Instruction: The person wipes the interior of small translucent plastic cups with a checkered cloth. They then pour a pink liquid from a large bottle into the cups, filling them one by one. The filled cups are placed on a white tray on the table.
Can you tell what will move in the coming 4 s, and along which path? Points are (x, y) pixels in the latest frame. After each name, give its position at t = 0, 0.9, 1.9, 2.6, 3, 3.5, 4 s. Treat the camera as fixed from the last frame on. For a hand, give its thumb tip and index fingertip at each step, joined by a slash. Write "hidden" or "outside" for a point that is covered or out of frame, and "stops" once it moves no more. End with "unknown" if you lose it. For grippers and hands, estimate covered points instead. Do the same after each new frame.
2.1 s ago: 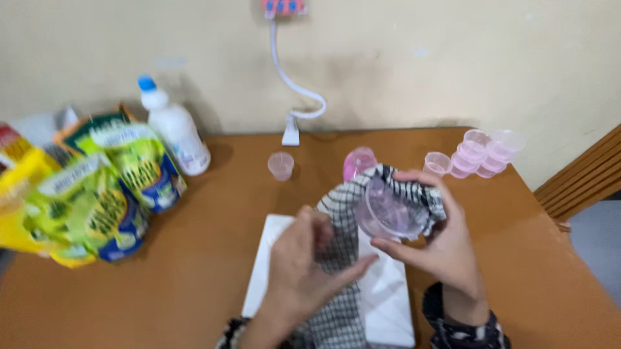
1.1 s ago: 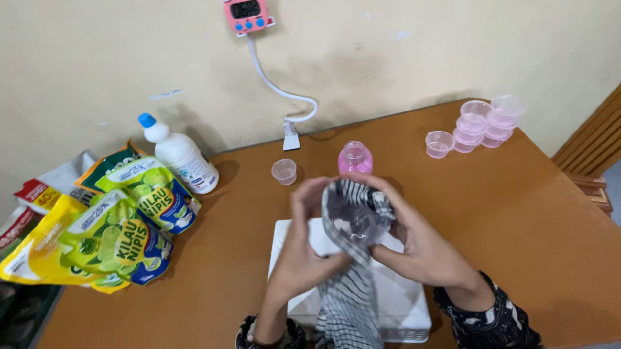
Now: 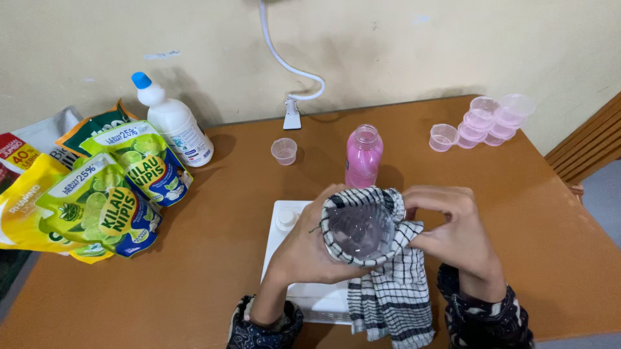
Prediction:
black-and-white checkered cloth: (388, 271) (391, 277) (399, 300) (398, 302) (388, 288) (391, 278) (398, 269)
small lidded cup with pink liquid: (360, 231) (352, 237) (372, 271) (372, 265) (381, 238) (371, 211) (366, 205)
left hand: (376, 268)/(369, 201) (374, 268)/(362, 211) (361, 321)/(370, 239) (328, 246)/(360, 240) (336, 211)/(362, 218) (396, 255)/(360, 170) (392, 244)/(348, 165)
right hand: (399, 232)/(403, 211) (387, 258)/(398, 233) (378, 320)/(344, 239) (365, 305)/(347, 230) (357, 275)/(361, 202) (369, 233)/(373, 168) (370, 238)/(386, 151)

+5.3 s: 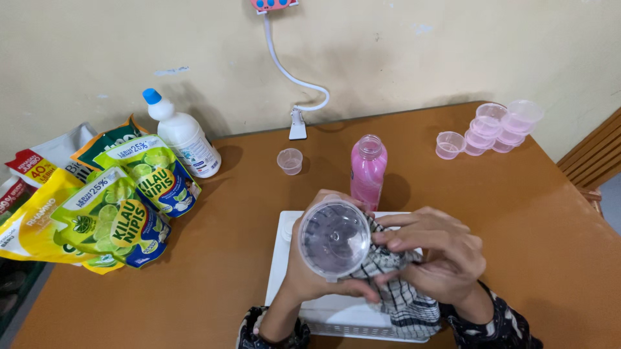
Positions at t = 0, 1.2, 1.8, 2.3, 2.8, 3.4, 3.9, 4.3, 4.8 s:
black-and-white checkered cloth: (400, 281) (405, 277) (408, 274) (419, 281) (423, 287) (419, 279) (412, 274) (390, 259) (378, 255)
small lidded cup with pink liquid: (334, 238) (361, 223) (359, 208) (376, 221) (387, 228) (391, 220) (403, 208) (436, 196) (419, 211)
left hand: (375, 297)/(360, 215) (398, 257)/(372, 195) (401, 257)/(363, 181) (407, 266)/(381, 205) (411, 260)/(388, 205) (397, 247)/(383, 193) (389, 256)/(394, 229) (366, 230)/(361, 177) (361, 214)/(365, 196)
right hand: (375, 269)/(392, 239) (398, 251)/(355, 198) (376, 246)/(370, 185) (392, 258)/(383, 176) (404, 263)/(381, 192) (384, 259)/(383, 189) (397, 239)/(403, 171) (422, 226)/(440, 159) (415, 244)/(427, 173)

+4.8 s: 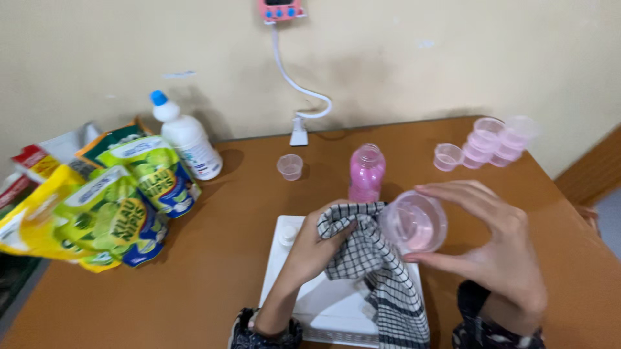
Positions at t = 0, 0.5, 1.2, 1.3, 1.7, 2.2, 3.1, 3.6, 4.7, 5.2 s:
black-and-white checkered cloth: (374, 267) (384, 270) (392, 293) (391, 290) (388, 285) (391, 295) (396, 299) (395, 282) (391, 287) (385, 292)
small lidded cup with pink liquid: (414, 224) (428, 237) (397, 243) (393, 241) (388, 230) (387, 245) (402, 245) (415, 212) (395, 233) (388, 249)
left hand: (359, 225)/(363, 208) (372, 237)/(362, 220) (366, 259)/(378, 224) (369, 255)/(379, 225) (366, 250)/(377, 227) (369, 261)/(383, 234) (378, 269)/(390, 246) (382, 256)/(388, 223) (370, 253)/(372, 206) (359, 246)/(367, 197)
right hand: (409, 256)/(423, 188) (423, 270)/(430, 204) (398, 281)/(388, 213) (391, 277)/(384, 212) (384, 266)/(383, 198) (386, 277)/(382, 211) (403, 279)/(392, 216) (408, 239)/(421, 183) (399, 263)/(390, 207) (392, 275)/(375, 225)

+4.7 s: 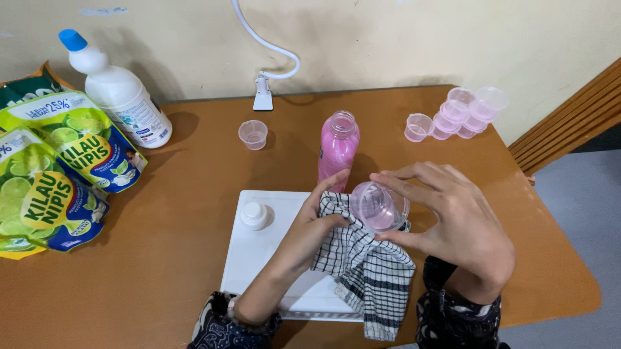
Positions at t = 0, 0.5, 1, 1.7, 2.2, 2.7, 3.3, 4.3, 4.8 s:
black-and-white checkered cloth: (367, 260) (363, 267) (366, 265) (368, 263) (367, 265) (368, 265) (371, 269) (349, 247) (361, 262)
small lidded cup with pink liquid: (378, 207) (371, 225) (372, 216) (381, 209) (388, 216) (387, 227) (388, 226) (429, 174) (415, 168)
left hand: (345, 225)/(348, 174) (335, 219)/(344, 165) (340, 219)/(343, 170) (349, 227)/(351, 176) (352, 233)/(353, 180) (350, 223)/(332, 171) (355, 232)/(337, 174) (299, 237)/(311, 211) (339, 299)/(352, 281)
right hand: (380, 238)/(374, 178) (373, 252)/(358, 198) (374, 250)/(356, 190) (377, 246)/(378, 177) (381, 247)/(387, 184) (388, 262)/(376, 197) (393, 260)/(380, 198) (424, 177)/(441, 162) (422, 175)/(437, 156)

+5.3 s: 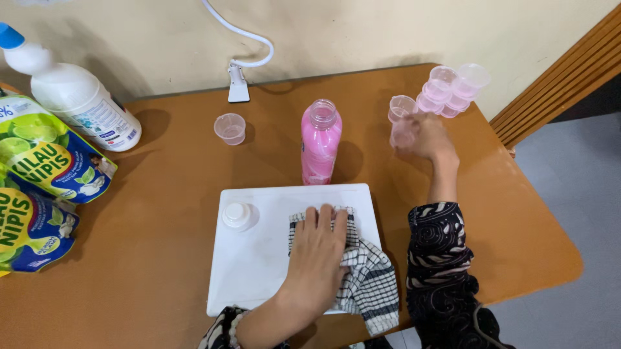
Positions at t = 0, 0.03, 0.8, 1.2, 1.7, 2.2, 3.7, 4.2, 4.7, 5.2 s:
small lidded cup with pink liquid: (405, 134) (406, 129) (409, 94) (408, 93) (408, 93) (410, 94) (409, 99) stops
left hand: (338, 269)/(341, 218) (340, 266)/(341, 216) (346, 266)/(337, 245) (348, 269)/(338, 246) (346, 266)/(341, 245) (349, 269)/(342, 245) (199, 148)/(188, 145) (247, 164)/(236, 138) (248, 151)/(197, 129) (251, 143)/(198, 124)
right hand: (398, 149)/(408, 118) (399, 142)/(410, 112) (398, 107)/(413, 97) (402, 111)/(421, 91) (406, 108)/(421, 96) (417, 106)/(424, 96) (403, 118)/(423, 110) (404, 118)/(425, 110) (413, 114)/(428, 109) (407, 115)/(419, 111)

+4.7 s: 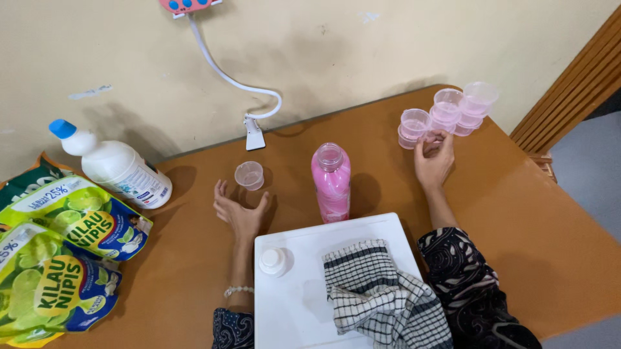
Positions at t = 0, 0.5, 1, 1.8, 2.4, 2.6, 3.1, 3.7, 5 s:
black-and-white checkered cloth: (380, 296) (380, 296) (380, 296) (380, 296) (380, 296) (380, 296) (380, 296) (380, 296) (386, 309)
small empty translucent cup: (249, 176) (250, 177) (256, 182) (250, 182) (252, 234) (312, 253) (318, 236) (304, 237) (397, 241)
round clear plastic lid: (248, 173) (249, 173) (256, 178) (246, 177) (243, 236) (308, 257) (315, 233) (302, 233) (413, 209)
left hand: (266, 194)/(218, 181) (267, 187)/(219, 176) (271, 189)/(226, 175) (258, 187)/(221, 175) (263, 257)/(196, 173) (318, 279)/(255, 186) (340, 293)/(288, 202) (329, 264)/(284, 191) outside/(351, 316)
right hand: (420, 139)/(434, 131) (414, 140)/(426, 135) (415, 141)/(424, 137) (419, 141)/(424, 144) (451, 124)/(444, 136) (388, 236)/(389, 218) (347, 262)/(341, 244) (335, 256)/(327, 249) (422, 194)/(418, 183)

